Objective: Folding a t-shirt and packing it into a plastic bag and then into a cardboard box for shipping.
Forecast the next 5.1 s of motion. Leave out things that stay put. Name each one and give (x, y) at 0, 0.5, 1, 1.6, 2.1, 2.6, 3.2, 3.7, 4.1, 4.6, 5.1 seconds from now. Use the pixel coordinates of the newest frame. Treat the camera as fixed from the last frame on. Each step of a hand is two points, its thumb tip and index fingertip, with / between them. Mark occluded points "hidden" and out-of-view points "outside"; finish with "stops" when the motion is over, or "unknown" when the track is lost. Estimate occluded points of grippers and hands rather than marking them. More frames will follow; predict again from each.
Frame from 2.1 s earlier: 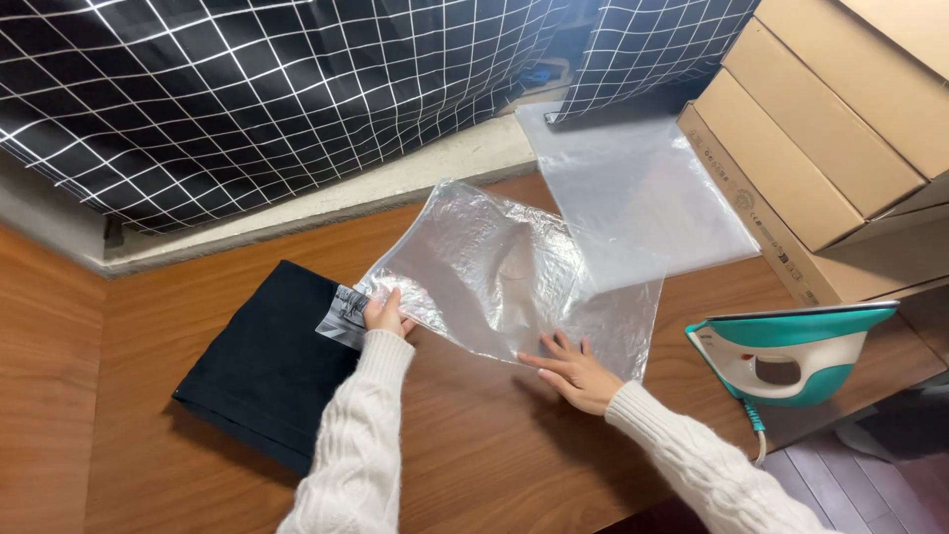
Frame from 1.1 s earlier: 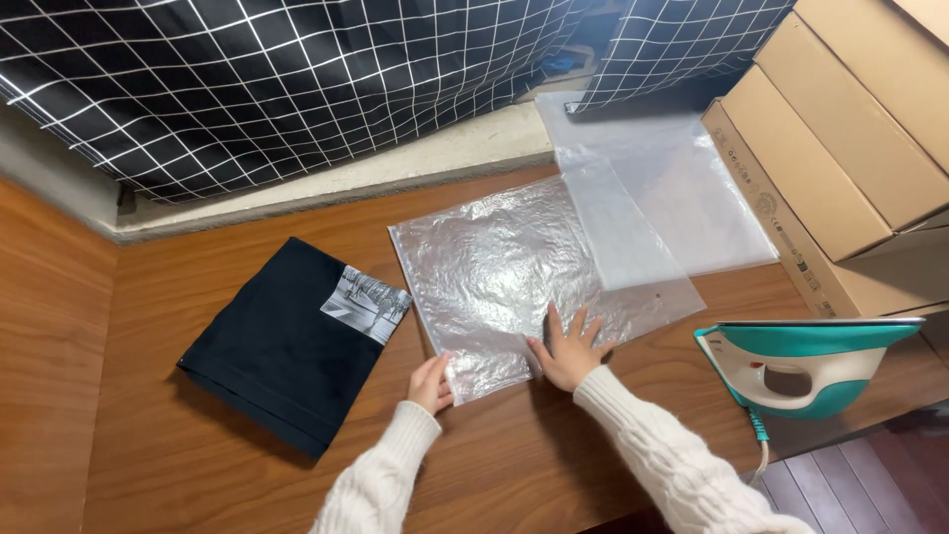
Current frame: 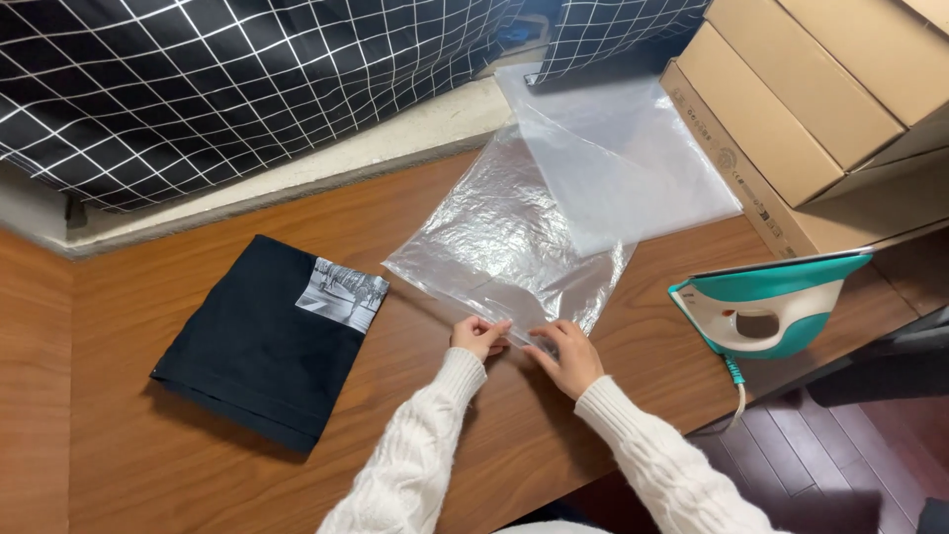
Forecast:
folded black t-shirt: (270, 338) (270, 338) (266, 332) (317, 332) (374, 340) (415, 337) (418, 333) (450, 340) (489, 342) (479, 333) (485, 328)
clear plastic bag: (519, 245) (514, 250) (508, 251) (498, 243) (501, 244) (509, 244) (506, 230) (515, 231) (533, 229) (519, 243) (518, 257)
left hand: (513, 323)/(498, 331) (472, 314)/(468, 327) (318, 348)/(303, 331) (360, 369)/(329, 347) (437, 381)/(401, 355) (352, 316)/(317, 306) (373, 295)/(336, 286) (423, 280)/(415, 271) (477, 269)/(471, 252) (423, 315)/(407, 328) (413, 325)/(410, 328)
right hand: (528, 350)/(533, 336) (542, 336)/(535, 319) (504, 345)/(475, 330) (475, 313)/(445, 290) (478, 288)/(465, 264) (468, 302)/(456, 270) (445, 281)/(432, 241) (448, 249)/(442, 237) (469, 233)/(463, 221) (461, 325)/(457, 309) (442, 392)/(434, 325)

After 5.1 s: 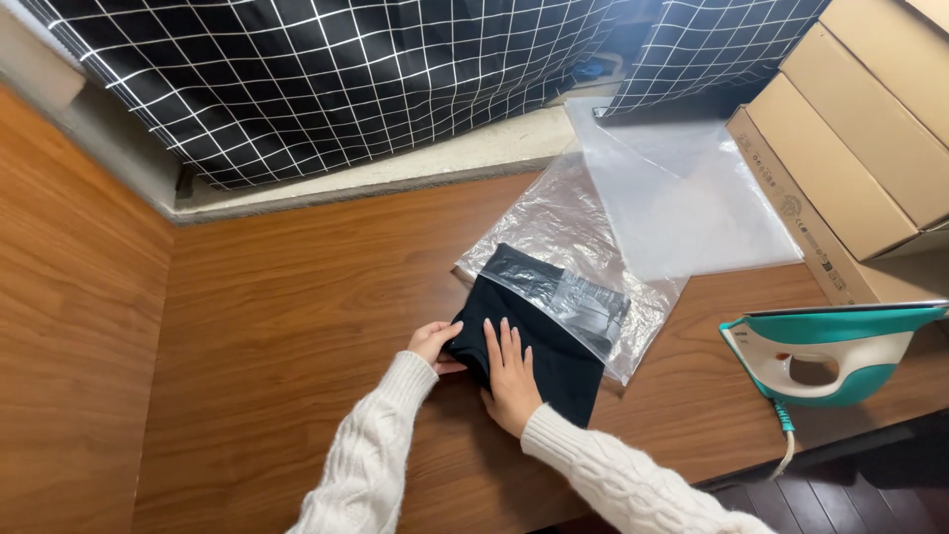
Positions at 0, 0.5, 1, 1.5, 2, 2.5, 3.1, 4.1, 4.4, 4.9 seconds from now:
folded black t-shirt: (537, 332) (531, 318) (506, 316) (450, 344) (530, 293) (575, 261) (625, 213) (641, 214) stops
clear plastic bag: (575, 270) (575, 270) (575, 262) (558, 287) (562, 276) (568, 271) (584, 254) (589, 261) stops
left hand: (464, 323)/(459, 327) (457, 323)/(494, 332) (487, 335)/(481, 338) (420, 358)/(423, 357) (511, 320)/(509, 324) (552, 286)/(564, 290) (599, 257)/(605, 264) (501, 273)/(501, 280) (442, 239)/(440, 238) (485, 228)/(482, 231)
right hand: (485, 389)/(487, 323) (470, 325)/(479, 272) (541, 306)/(528, 282) (478, 339)/(468, 317) (485, 329)/(473, 305) (584, 243)/(599, 225) (607, 218)/(617, 214) (624, 282)/(618, 266) (689, 311)/(689, 304) (652, 316)/(652, 320)

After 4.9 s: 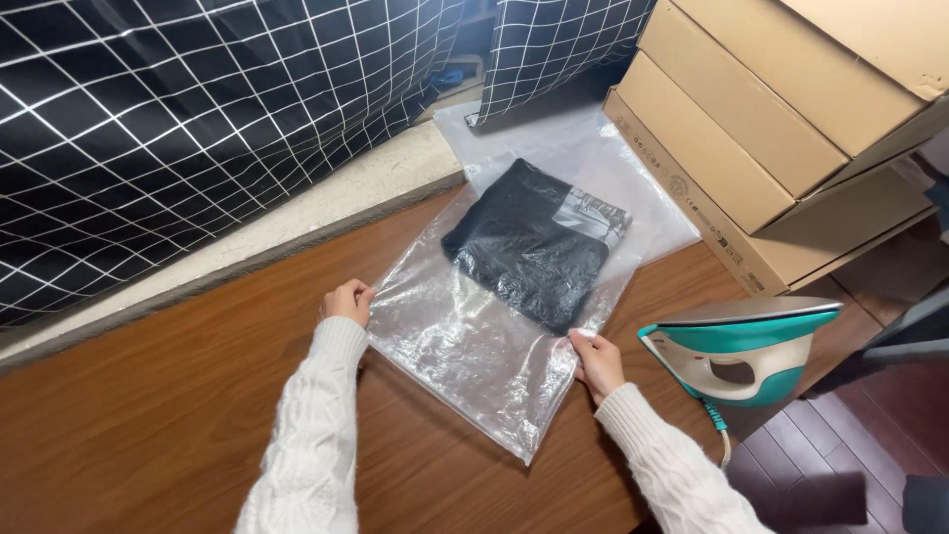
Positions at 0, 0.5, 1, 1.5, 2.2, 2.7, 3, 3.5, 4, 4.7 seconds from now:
folded black t-shirt: (537, 245) (495, 241) (508, 259) (503, 261) (503, 261) (503, 261) (503, 261) hidden hidden hidden
clear plastic bag: (504, 304) (497, 305) (519, 321) (515, 320) (515, 320) (515, 320) (515, 320) hidden hidden hidden
left hand: (374, 294)/(373, 296) (383, 375)/(380, 379) (433, 439)/(432, 442) (295, 438)/(300, 419) outside outside outside outside outside outside
right hand: (576, 338)/(577, 339) (569, 303)/(571, 302) (607, 323)/(627, 290) (598, 369)/(587, 355) (619, 429)/(603, 418) outside outside outside outside outside

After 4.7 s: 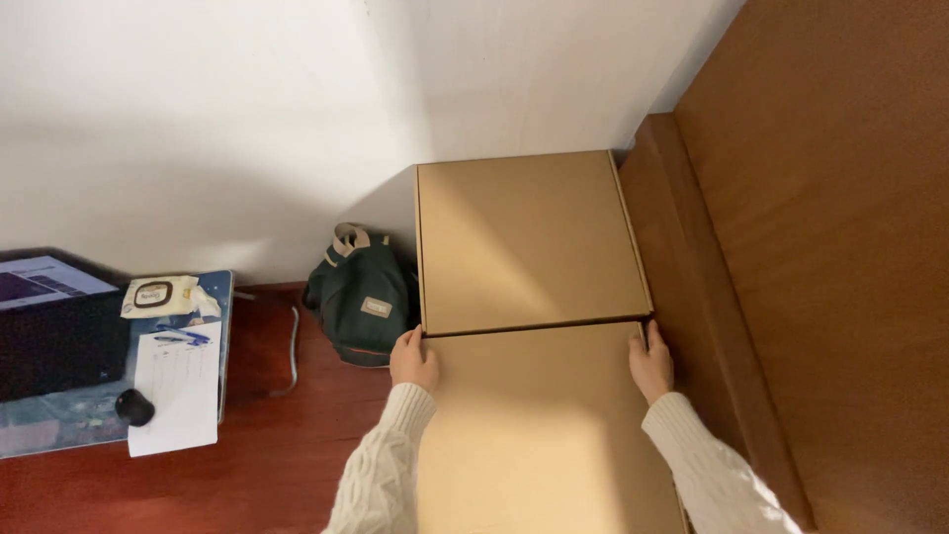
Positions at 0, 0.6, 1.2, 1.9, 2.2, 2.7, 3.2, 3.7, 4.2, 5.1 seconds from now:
brown cardboard mailer box: (529, 240) (529, 240) (531, 243) (532, 241) (530, 240) (498, 265) (501, 291) (516, 329) (490, 430) outside
left hand: (428, 352)/(419, 328) (432, 343)/(417, 326) (438, 331)/(413, 312) (432, 289)/(407, 292) (438, 286)/(409, 290) (384, 336)/(355, 335) (329, 441)/(290, 411) outside/(219, 471) outside/(139, 480) outside
right hand: (634, 337)/(653, 324) (620, 311)/(641, 305) (621, 317)/(663, 305) (612, 314)/(669, 296) (624, 306)/(666, 302) (658, 314)/(654, 337) (747, 391)/(705, 379) (869, 528)/(773, 464) outside outside

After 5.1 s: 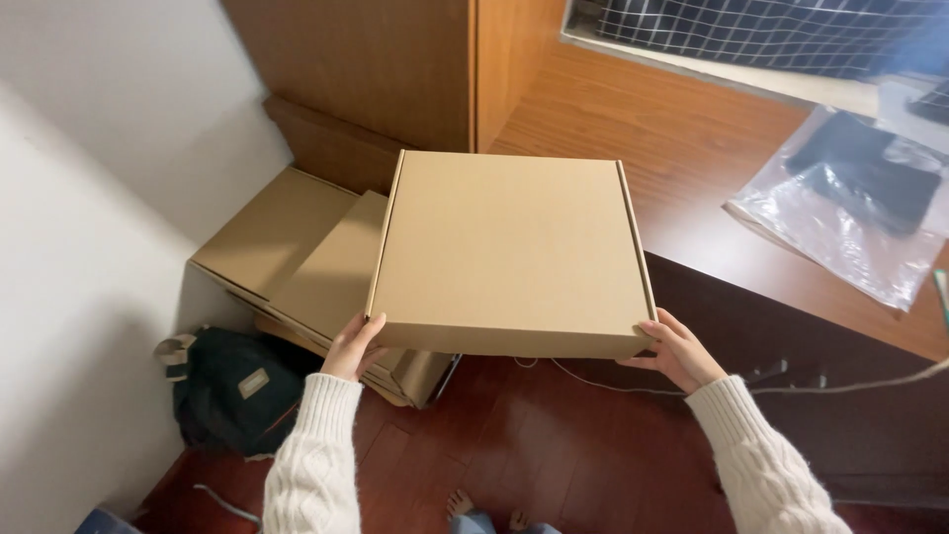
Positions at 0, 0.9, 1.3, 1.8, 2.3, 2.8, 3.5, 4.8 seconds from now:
brown cardboard mailer box: (512, 252) (643, 167) (637, 151) (644, 137) (645, 140) (650, 135) (648, 142) (700, 38)
left hand: (390, 311)/(375, 305) (534, 174)/(519, 173) (540, 144)/(526, 147) (551, 135)/(537, 139) (554, 141)/(535, 146) (573, 123)/(546, 131) (551, 138)/(538, 142) outside
right hand: (642, 324)/(629, 309) (745, 250)/(736, 245) (726, 233)/(721, 232) (737, 207)/(731, 207) (733, 191)/(727, 213) (732, 198)/(729, 228) (742, 193)/(728, 218) outside

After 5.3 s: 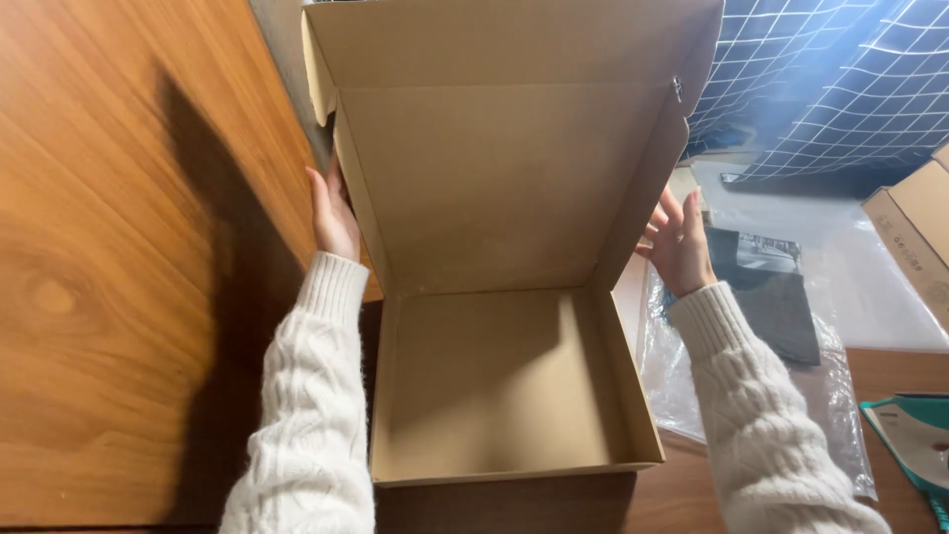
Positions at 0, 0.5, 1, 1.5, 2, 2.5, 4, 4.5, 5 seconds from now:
folded black t-shirt: (753, 294) (753, 294) (753, 294) (753, 294) (753, 294) (753, 294) (734, 319) (750, 310) (741, 376)
clear plastic bag: (756, 356) (756, 356) (756, 356) (756, 356) (756, 356) (743, 351) (729, 375) (753, 326) (742, 386)
brown cardboard mailer box: (504, 319) (506, 301) (490, 293) (480, 304) stops
left hand: (304, 175)/(335, 145) (376, 245)/(369, 247) (359, 247)/(359, 236) (399, 215)/(373, 179) (632, 328)/(636, 316) (681, 377)/(651, 363) (645, 333)/(641, 336) (664, 290)/(667, 296) (688, 432)/(671, 434)
right hand: (697, 192)/(651, 174) (632, 211)/(607, 204) (607, 209)/(583, 205) (686, 272)/(680, 251) (844, 389)/(835, 378) (882, 450)/(880, 442) (871, 409)/(856, 410) (922, 374)/(914, 382) (880, 470)/(878, 479)

